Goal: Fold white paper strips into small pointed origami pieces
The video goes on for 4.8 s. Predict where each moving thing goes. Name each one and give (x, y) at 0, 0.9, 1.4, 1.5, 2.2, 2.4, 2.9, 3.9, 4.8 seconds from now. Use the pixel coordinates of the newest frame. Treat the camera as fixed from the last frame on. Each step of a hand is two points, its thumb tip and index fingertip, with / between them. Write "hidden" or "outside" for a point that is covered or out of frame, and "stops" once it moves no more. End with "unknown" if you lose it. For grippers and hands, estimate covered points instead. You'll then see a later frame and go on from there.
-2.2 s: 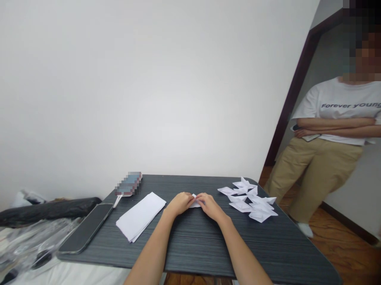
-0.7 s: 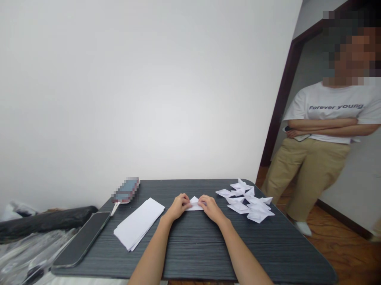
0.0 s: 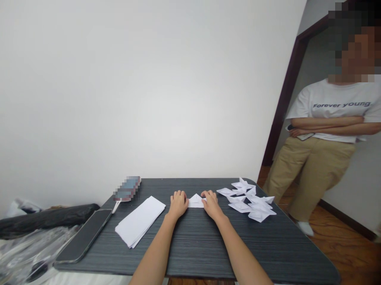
folded white paper boat: (196, 202) (196, 201) (197, 202) (196, 201) (195, 198) (195, 198) (195, 198) (197, 195) (194, 189)
left hand: (187, 199)/(187, 199) (185, 200)/(187, 202) (193, 202)/(192, 197) (192, 201)/(192, 197) (190, 198)/(192, 197) (188, 197)/(190, 196) (191, 201)/(196, 203) (190, 201)/(192, 195) (188, 193)/(188, 189)

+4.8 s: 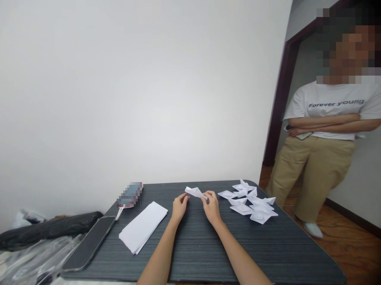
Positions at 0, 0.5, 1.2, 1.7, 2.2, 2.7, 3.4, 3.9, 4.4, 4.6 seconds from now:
folded white paper boat: (195, 192) (195, 195) (192, 198) (193, 200) (194, 196) (195, 194) (196, 202) stops
left hand: (189, 196)/(190, 193) (185, 193)/(189, 196) (185, 195)/(187, 198) (187, 196)/(189, 198) (186, 196)/(189, 196) (187, 196)/(188, 197) (188, 207)/(189, 209) (193, 208)/(193, 209) (195, 205)/(193, 204) (195, 202)/(193, 203)
right hand: (203, 197)/(201, 196) (203, 198)/(198, 198) (204, 195)/(201, 190) (203, 198)/(201, 196) (205, 197)/(203, 194) (203, 197)/(204, 198) (207, 209)/(202, 208) (200, 211)/(197, 208) (200, 207)/(198, 204) (201, 202)/(199, 203)

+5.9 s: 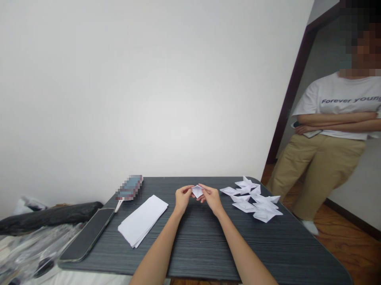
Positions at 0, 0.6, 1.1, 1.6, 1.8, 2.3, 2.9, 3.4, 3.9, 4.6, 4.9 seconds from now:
left hand: (192, 190)/(195, 187) (195, 190)/(195, 191) (194, 190)/(193, 188) (196, 190)/(198, 196) (196, 190)/(198, 195) (199, 198)/(199, 187) (198, 194)/(200, 188) (196, 192)/(198, 190) (194, 192)/(195, 191) (195, 193)/(195, 189) (197, 195)/(197, 191)
right hand: (201, 189)/(197, 185) (200, 194)/(196, 185) (202, 191)/(197, 188) (199, 194)/(199, 196) (199, 194)/(199, 196) (203, 192)/(203, 192) (202, 193)/(201, 191) (203, 191)/(203, 191) (204, 193)/(205, 192) stops

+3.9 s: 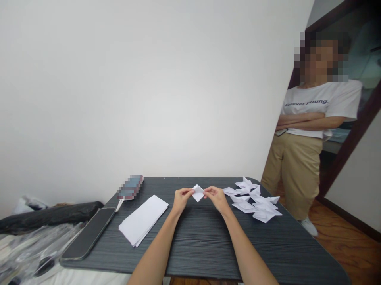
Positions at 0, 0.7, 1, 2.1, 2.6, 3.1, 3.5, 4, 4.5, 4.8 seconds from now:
left hand: (194, 191)/(195, 190) (195, 193)/(195, 188) (197, 195)/(197, 191) (199, 201)/(197, 207) (195, 193)/(199, 195) (193, 195)/(196, 194) (195, 194)/(197, 194) (199, 198)/(199, 205) (198, 198)/(199, 207) (199, 198)/(201, 204)
right hand: (203, 192)/(205, 192) (201, 192)/(205, 194) (201, 192)/(205, 194) (202, 194)/(200, 200) (202, 195)/(197, 191) (204, 196)/(200, 195) (202, 195)/(199, 193) (201, 195)/(200, 197) stops

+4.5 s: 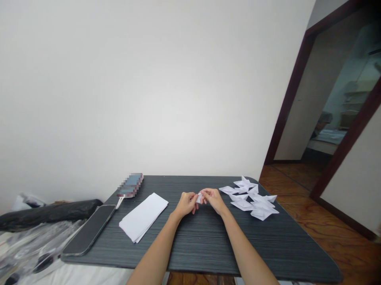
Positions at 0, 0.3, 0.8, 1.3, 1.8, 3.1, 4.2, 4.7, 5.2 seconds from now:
left hand: (198, 196)/(199, 205) (199, 196)/(201, 202) (200, 198)/(203, 200) (199, 194)/(203, 191) (193, 190)/(196, 187) (193, 192)/(199, 189) (197, 193)/(197, 191) (194, 190)/(195, 188) (197, 197)/(198, 190)
right hand: (201, 192)/(199, 195) (203, 190)/(200, 194) (198, 193)/(196, 190) (198, 193)/(194, 190) (200, 193)/(194, 187) (202, 190)/(199, 190) (199, 192)/(197, 190) (203, 189)/(201, 189) (201, 193)/(201, 190)

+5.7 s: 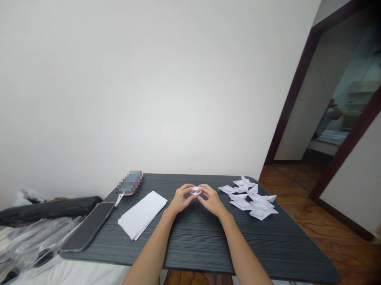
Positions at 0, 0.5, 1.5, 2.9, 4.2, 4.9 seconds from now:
folded white paper boat: (196, 191) (195, 191) (197, 190) (196, 194) (198, 194) (228, 190)
left hand: (196, 195)/(198, 192) (195, 196)/(196, 192) (195, 193)/(197, 192) (192, 191)/(192, 184) (192, 193)/(196, 195) (177, 190)/(180, 190)
right hand: (199, 196)/(196, 192) (198, 196)/(197, 195) (199, 193)/(199, 194) (204, 187)/(201, 192) (205, 190)/(200, 189) (231, 191)/(229, 184)

